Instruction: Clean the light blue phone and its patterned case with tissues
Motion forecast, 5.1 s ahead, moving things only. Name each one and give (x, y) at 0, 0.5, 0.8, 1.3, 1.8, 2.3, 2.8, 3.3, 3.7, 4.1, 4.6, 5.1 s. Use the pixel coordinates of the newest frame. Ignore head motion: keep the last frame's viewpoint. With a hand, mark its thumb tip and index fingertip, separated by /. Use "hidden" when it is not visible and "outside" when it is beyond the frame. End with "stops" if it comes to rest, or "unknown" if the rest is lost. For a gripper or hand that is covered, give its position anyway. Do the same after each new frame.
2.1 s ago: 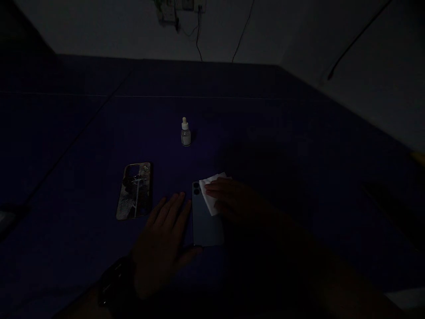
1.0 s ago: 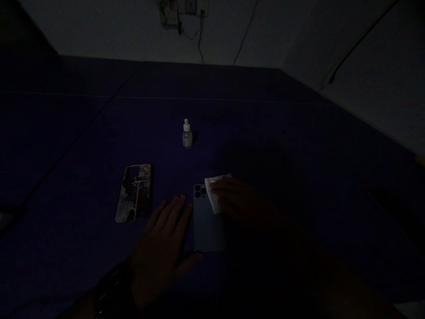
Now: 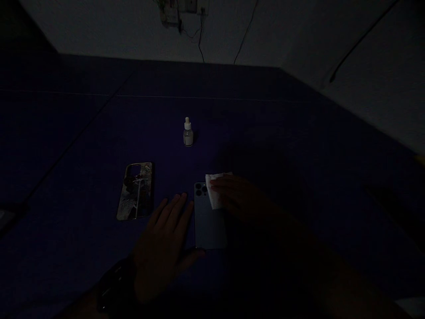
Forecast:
white folded tissue: (217, 190) (212, 191) (209, 190) (203, 194) (210, 203) (208, 203) (212, 212) (222, 202) (218, 205) (222, 203) (221, 202) (218, 202)
left hand: (204, 248)/(194, 205) (204, 249)/(194, 206) (203, 248)/(194, 206) (203, 248)/(194, 206) (203, 245)/(194, 205) (203, 247)/(194, 206) (204, 247)/(194, 205) (203, 246)/(194, 205) (194, 265)/(191, 220) (177, 241)/(187, 217) (192, 162)/(201, 166) (191, 165)/(204, 171)
right hand: (219, 201)/(206, 192) (217, 206)/(203, 193) (212, 207)/(200, 190) (208, 217)/(195, 199) (212, 220)/(198, 209) (212, 223)/(199, 207) (215, 230)/(201, 219) (227, 223)/(211, 203) (223, 220)/(209, 210) (226, 212)/(214, 207) stops

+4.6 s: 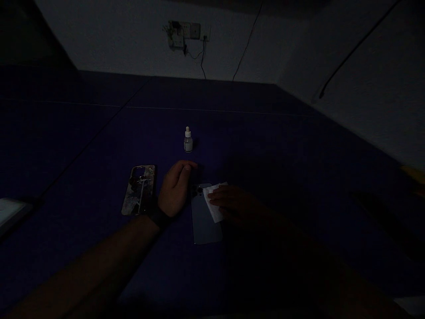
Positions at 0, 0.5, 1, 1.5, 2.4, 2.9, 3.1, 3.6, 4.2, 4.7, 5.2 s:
white folded tissue: (216, 201) (213, 201) (210, 205) (213, 208) (213, 209) (208, 216) (214, 213) (207, 214) (210, 220) (213, 213) (211, 221)
light blue phone: (206, 214) (206, 214) (206, 215) (205, 215) (204, 216) (202, 218) (202, 218) (200, 219) stops
left hand: (190, 164)/(198, 168) (189, 166)/(200, 173) (187, 165)/(200, 172) (185, 161)/(200, 170) (183, 158)/(199, 170) stops
right hand: (221, 210)/(209, 206) (220, 211)/(207, 204) (217, 218)/(205, 208) (216, 217)/(205, 213) (216, 216)/(205, 214) (215, 223)/(204, 218) (216, 219)/(206, 218) (215, 223)/(204, 217) (217, 225)/(205, 220) (218, 219)/(207, 216) (217, 226)/(207, 221)

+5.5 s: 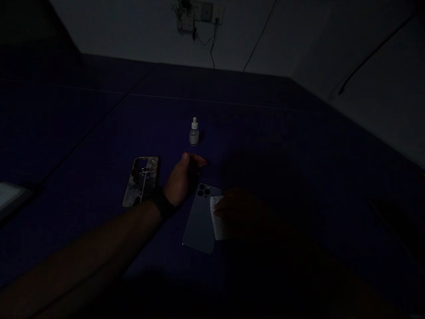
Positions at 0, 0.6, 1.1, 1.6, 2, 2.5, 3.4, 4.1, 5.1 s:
white folded tissue: (220, 217) (217, 212) (216, 212) (216, 212) (215, 213) (214, 204) (216, 209) (215, 214) (220, 214)
left hand: (186, 150)/(205, 164) (186, 150)/(205, 164) (184, 148)/(204, 164) (185, 151)/(205, 166) (181, 151)/(203, 164) (185, 152)/(205, 168) (195, 166)/(205, 171) (208, 232)/(196, 174) (206, 253)/(192, 198)
right hand: (222, 221)/(214, 219) (222, 219)/(211, 212) (220, 219)/(209, 214) (217, 213)/(208, 211) (219, 219)/(207, 213) (221, 216)/(207, 203) (222, 227)/(210, 205) (221, 228)/(209, 209) (223, 229)/(209, 213)

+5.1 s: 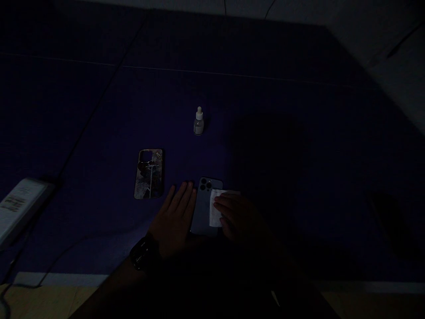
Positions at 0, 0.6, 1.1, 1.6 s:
white folded tissue: (222, 207) (214, 214) (218, 215) (220, 223)
left hand: (208, 236)/(196, 191) (206, 232)/(198, 192) (202, 229)/(197, 197) (199, 228)/(197, 197)
right hand: (223, 219)/(211, 207) (219, 229)/(208, 214) (222, 229)/(211, 214) (222, 239)/(210, 224)

